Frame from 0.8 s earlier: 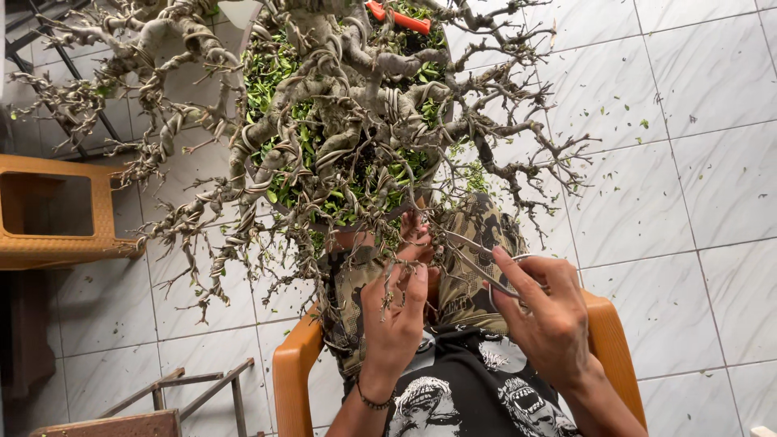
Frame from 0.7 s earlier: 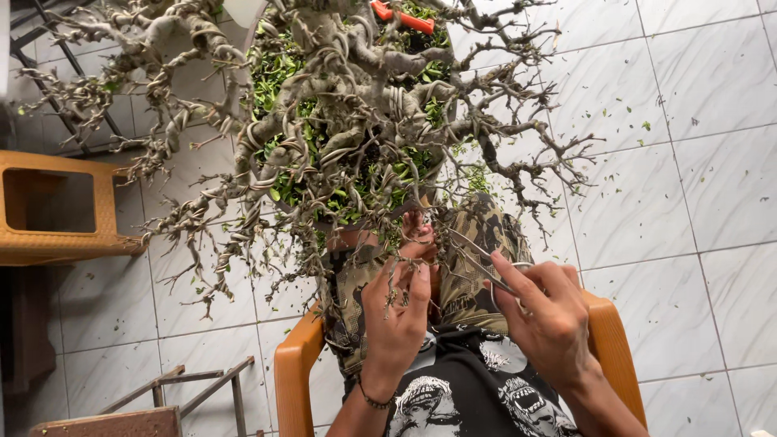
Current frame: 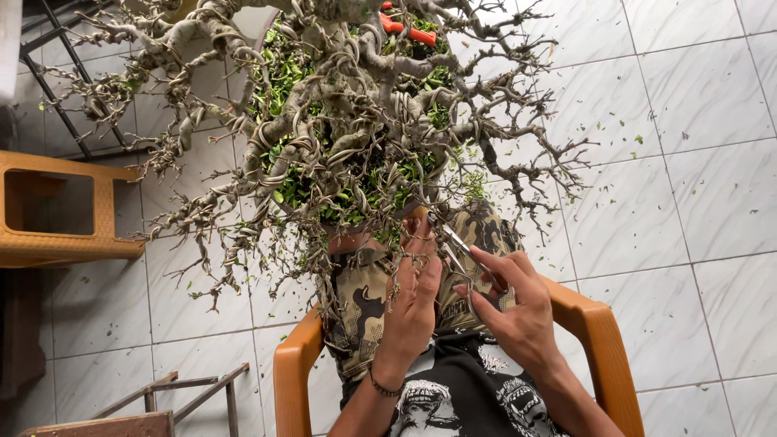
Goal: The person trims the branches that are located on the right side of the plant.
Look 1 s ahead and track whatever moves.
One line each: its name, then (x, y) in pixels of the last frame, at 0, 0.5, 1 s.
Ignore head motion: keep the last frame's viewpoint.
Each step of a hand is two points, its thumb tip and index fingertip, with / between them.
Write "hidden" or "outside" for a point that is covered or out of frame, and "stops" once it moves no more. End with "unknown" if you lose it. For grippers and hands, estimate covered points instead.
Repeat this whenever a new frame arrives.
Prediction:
metal pruning scissors: (466, 259) (484, 281) (494, 275)
left hand: (432, 266)/(426, 246) (440, 290)/(428, 249) (435, 259)/(439, 211)
right hand: (461, 293)/(474, 248) (492, 312)/(499, 270) (493, 309)/(505, 271)

